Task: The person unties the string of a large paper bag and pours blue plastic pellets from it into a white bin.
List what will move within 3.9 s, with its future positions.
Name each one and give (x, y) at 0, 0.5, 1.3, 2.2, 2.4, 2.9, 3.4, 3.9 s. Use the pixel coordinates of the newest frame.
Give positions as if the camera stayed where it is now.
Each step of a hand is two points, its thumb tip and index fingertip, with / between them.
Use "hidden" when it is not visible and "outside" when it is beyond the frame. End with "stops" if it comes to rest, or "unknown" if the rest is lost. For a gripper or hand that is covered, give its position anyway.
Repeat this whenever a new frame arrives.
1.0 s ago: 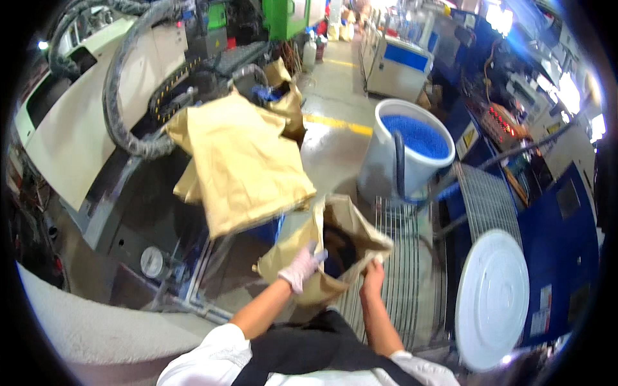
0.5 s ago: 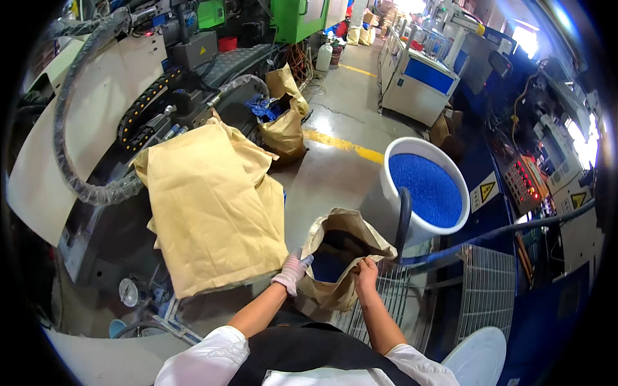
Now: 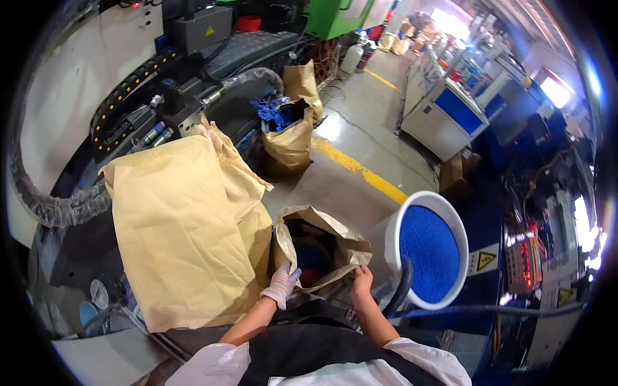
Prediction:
large brown paper bag: (319, 249) (330, 207) (355, 157) (382, 139) (391, 131) (403, 110) (394, 90) (398, 74)
left hand: (300, 269)/(293, 264) (320, 223)/(312, 221) (376, 163)/(372, 162) (361, 112)/(357, 113) (342, 98)/(337, 100) (342, 71)/(339, 72) (338, 79)/(335, 81) (367, 52)/(365, 53)
right hand: (356, 266)/(354, 268) (363, 211)/(363, 212) (367, 163)/(356, 167) (395, 147)/(395, 148) (401, 139)/(401, 140) (409, 113)/(410, 114) (402, 95)/(402, 97) (401, 78)/(401, 78)

